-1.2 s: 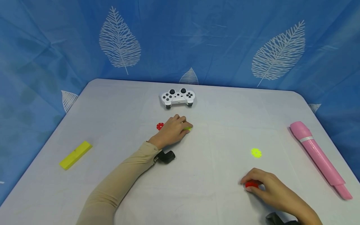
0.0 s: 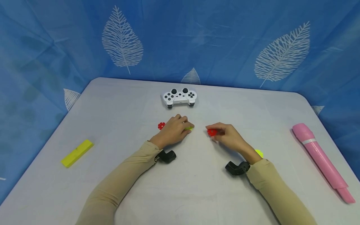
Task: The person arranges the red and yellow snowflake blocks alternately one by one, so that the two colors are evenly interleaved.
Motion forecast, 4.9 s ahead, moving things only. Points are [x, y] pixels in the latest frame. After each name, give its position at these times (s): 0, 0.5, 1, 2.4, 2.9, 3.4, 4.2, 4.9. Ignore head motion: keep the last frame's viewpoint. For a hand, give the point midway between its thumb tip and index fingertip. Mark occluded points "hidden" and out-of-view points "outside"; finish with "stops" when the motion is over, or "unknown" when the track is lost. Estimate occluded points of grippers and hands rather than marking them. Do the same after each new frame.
red snowflake block: [213, 133] [200, 127] [199, 127] [198, 128] stops
left hand: [193, 129] [193, 129] [193, 129] [194, 130] [198, 129] [200, 130] stops
right hand: [211, 133] [198, 127] [197, 126] [198, 129] [217, 144] [246, 152] [255, 153] [257, 154]

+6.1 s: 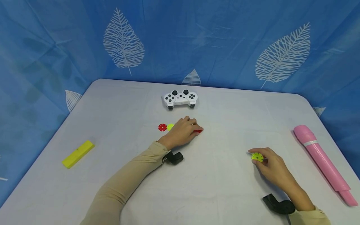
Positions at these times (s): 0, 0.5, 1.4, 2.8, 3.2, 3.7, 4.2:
yellow snowflake block: [258, 157] [257, 159] [245, 158] [204, 129] stops
right hand: [254, 157] [252, 160] [244, 158] [204, 128] stops

